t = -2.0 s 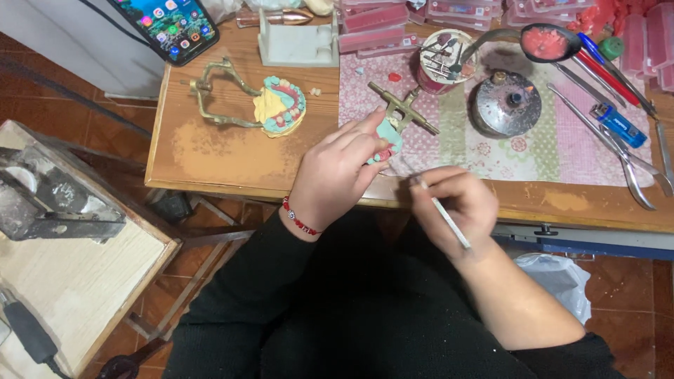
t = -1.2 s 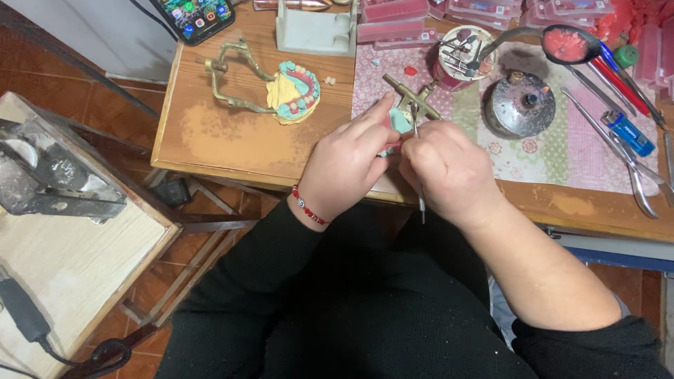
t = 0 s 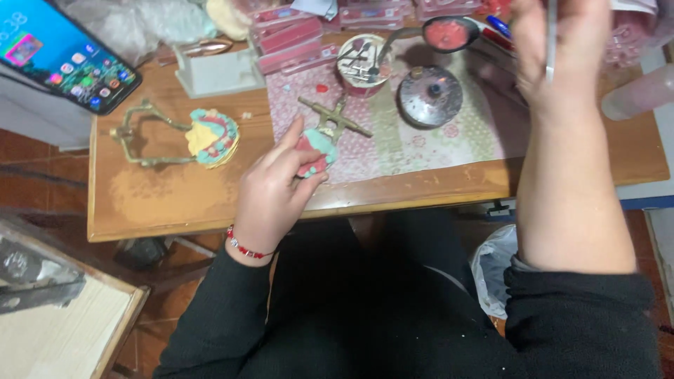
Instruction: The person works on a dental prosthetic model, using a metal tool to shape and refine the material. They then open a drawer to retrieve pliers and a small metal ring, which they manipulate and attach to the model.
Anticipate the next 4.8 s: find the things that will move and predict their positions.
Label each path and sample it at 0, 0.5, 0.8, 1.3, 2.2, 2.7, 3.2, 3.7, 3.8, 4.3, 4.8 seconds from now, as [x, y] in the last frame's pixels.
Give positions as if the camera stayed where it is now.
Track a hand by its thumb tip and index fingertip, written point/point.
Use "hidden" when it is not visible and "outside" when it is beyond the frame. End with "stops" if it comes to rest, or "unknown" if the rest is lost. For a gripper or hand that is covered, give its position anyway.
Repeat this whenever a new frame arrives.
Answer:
teal dental model with pink wax palate on brass hinge: [316, 153] [314, 153] [314, 154] [318, 154] [320, 144] [328, 146] [329, 148] [331, 149] [330, 150] [320, 154] [317, 156]
slim metal wax carver: [551, 32] [498, 40] [527, 39] [521, 119] [502, 121] stops
translucent plastic torch bottle: [640, 97] [640, 97] [640, 97] [640, 97] [647, 100] [387, 180] [384, 179] [385, 178] [389, 177] outside outside
left hand: [321, 175]/[312, 157] [323, 176]/[315, 159] [326, 176]/[312, 154] [328, 182]/[301, 113] [344, 162]/[307, 118] [353, 167]/[314, 120] [352, 169]/[314, 122] [354, 172]/[317, 123] [355, 171]/[318, 123] [349, 172]/[318, 127] [346, 175]/[313, 129]
right hand: [529, 8]/[520, 3] [466, 16]/[483, 16] [509, 17]/[517, 4] [503, 116]/[507, 112] [593, 118]/[646, 93] [359, 207]/[394, 161] [357, 200]/[395, 163] [358, 198]/[397, 163] [361, 199]/[399, 165] [651, 109]/outside outside

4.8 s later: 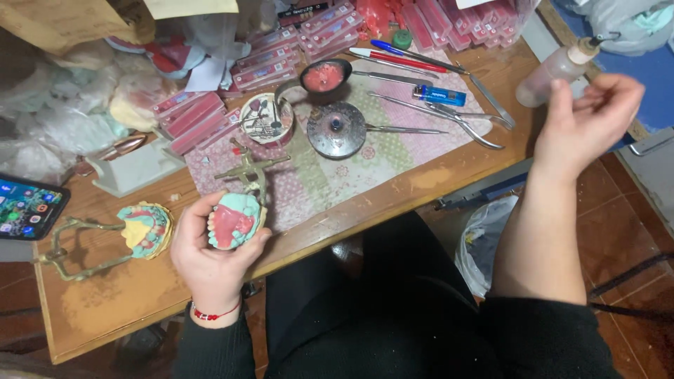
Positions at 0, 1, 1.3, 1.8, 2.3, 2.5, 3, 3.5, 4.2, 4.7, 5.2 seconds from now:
teal dental model with pink wax palate on brass hinge: [235, 220] [242, 220] [243, 218] [250, 218] [247, 222] [245, 223] [244, 225] [238, 217] [238, 224] stops
flat metal wax knife: [491, 100] [478, 80] [492, 77] [297, 211] [284, 219] [280, 222] [279, 220] [275, 219] [274, 218] [274, 213] [272, 212]
left hand: [269, 228]/[223, 197] [276, 227]/[227, 197] [274, 225]/[223, 196] [283, 226]/[226, 196] [281, 222]/[219, 201] [278, 219]/[215, 201] [273, 218]/[211, 204] [268, 220]/[207, 185] [269, 219]/[209, 198] [267, 220]/[213, 196] [268, 222]/[216, 196]
right hand: [558, 87]/[597, 81] [483, 92]/[494, 84] [502, 115]/[497, 100] [298, 222]/[288, 219] [279, 225]/[293, 229] [277, 228]/[295, 230] [274, 228]/[294, 234] [270, 228]/[287, 233] [269, 230]/[281, 234] [267, 225]/[282, 228] [263, 221]/[281, 227]

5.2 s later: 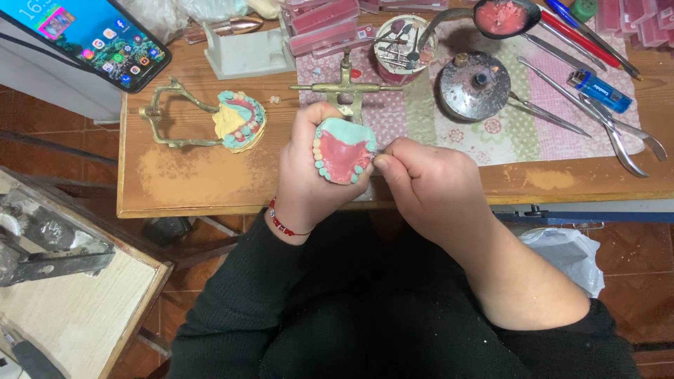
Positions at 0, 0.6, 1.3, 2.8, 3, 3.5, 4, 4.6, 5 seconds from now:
teal dental model with pink wax palate on brass hinge: [343, 151] [346, 148] [345, 160] [306, 130] [321, 137] [336, 132] stops
flat metal wax knife: [377, 153] [395, 148] outside [646, 308] [659, 315] outside [623, 75] [619, 81] [619, 81]
wooden drawer of pens, tape and wire: hidden hidden hidden hidden hidden hidden hidden [315, 231] [307, 218]
left hand: [372, 161]/[334, 114] [373, 162]/[336, 112] [371, 184]/[357, 131] [325, 158]/[307, 114] [338, 165]/[325, 118] [351, 156]/[332, 107] [348, 160]/[332, 102] [303, 235]/[300, 226] [299, 234]/[296, 219]
right hand: [377, 158]/[390, 171] [403, 149]/[412, 155] outside [643, 310]/[641, 314] [640, 314]/[650, 325] outside [666, 89]/[659, 70] [529, 226]/[530, 209] [550, 332]/[539, 308]

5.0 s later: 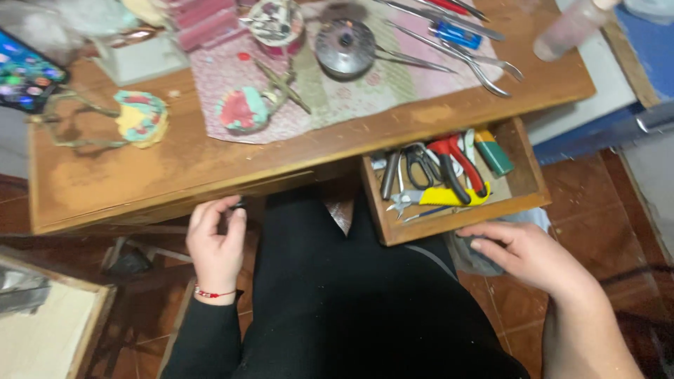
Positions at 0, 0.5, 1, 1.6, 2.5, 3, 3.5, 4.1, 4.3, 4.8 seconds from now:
wooden drawer of pens, tape and wire: [237, 189] [238, 215] [235, 260] stops
red and black wire cutters: [455, 163] [454, 178] [476, 175] [409, 201] [308, 194] [306, 197] [313, 215] [308, 221] stops
coil of steel wire: hidden hidden [245, 235] [245, 235] [269, 235] [269, 237] [255, 237] stops
left hand: [240, 213]/[235, 200] [257, 247]/[243, 239] [247, 358]/[244, 337] [211, 277]/[206, 276] [244, 239]/[242, 233] [251, 249]/[267, 245] [229, 252]/[227, 224] [255, 251]/[259, 219] stops
right hand: [475, 246]/[465, 231] [444, 215]/[470, 202] [485, 208]/[494, 208] [418, 226]/[419, 209] [306, 232]/[298, 219] [310, 228]/[303, 211] [335, 237]/[306, 230] [336, 241]/[302, 233] [333, 241]/[306, 237] [334, 240]/[307, 239]

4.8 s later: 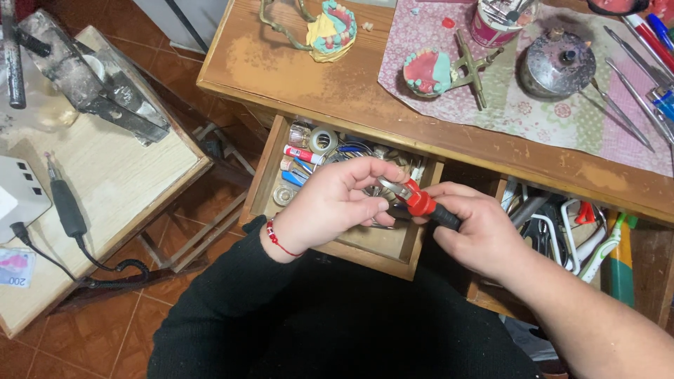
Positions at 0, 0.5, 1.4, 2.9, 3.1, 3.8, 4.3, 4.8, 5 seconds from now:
wooden drawer of hand tools: [575, 251] [575, 251] [575, 251] [575, 251] [575, 251] [559, 258] [557, 206] hidden hidden
wooden drawer of pens, tape and wire: [345, 195] [345, 195] [345, 195] [345, 195] [345, 195] [348, 196] [346, 161] [356, 147] [356, 147]
red and black wire cutters: [419, 201] [416, 201] [419, 207] [575, 238] [583, 232] [581, 252] hidden hidden hidden
coil of steel wire: [373, 191] [373, 192] [373, 195] [368, 177] [368, 177] [368, 177] hidden hidden hidden
left hand: [381, 202]/[400, 176] [378, 203]/[396, 178] [384, 210]/[399, 188] [353, 216]/[348, 213] [349, 220]/[347, 214] [274, 289]/[269, 285] [311, 227]/[307, 224] [329, 187]/[328, 180] [353, 182]/[350, 176]
right hand: [442, 232]/[418, 216] [441, 232]/[417, 215] [440, 227]/[424, 181] [568, 281]/[600, 248] [562, 274]/[613, 251] [547, 330]/[594, 288] [561, 229]/[655, 223] [644, 198]/outside outside

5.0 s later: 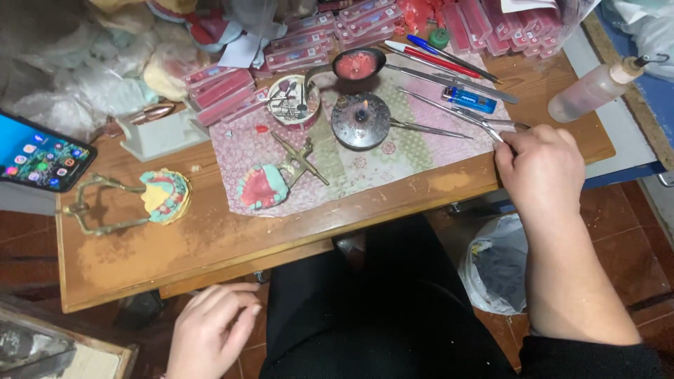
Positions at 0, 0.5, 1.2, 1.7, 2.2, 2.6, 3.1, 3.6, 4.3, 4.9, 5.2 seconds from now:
short piece of wire: hidden hidden [285, 239] [287, 236] [290, 249] [225, 254] [281, 259] [285, 261] [298, 272] stops
silver pliers: [493, 126] [541, 142] [313, 211] [318, 191] [315, 206] [334, 209] [303, 252] [307, 256] [319, 266] stops
left hand: [255, 308]/[250, 304] [274, 275]/[273, 270] [273, 246]/[271, 239] [256, 245]/[251, 242] [285, 257]/[266, 253] [228, 255]/[218, 255] [267, 272]/[258, 270] [273, 274]/[254, 274] [286, 286]/[275, 278] stops
right hand: [499, 146]/[506, 144] [543, 163]/[542, 162] [297, 247]/[291, 239] [299, 233]/[300, 234] [301, 242]/[303, 241] [314, 237]/[309, 235] [306, 261]/[282, 261] [307, 264]/[290, 264] [307, 265]/[302, 276] [295, 266]/[299, 264] [299, 264]/[298, 267]

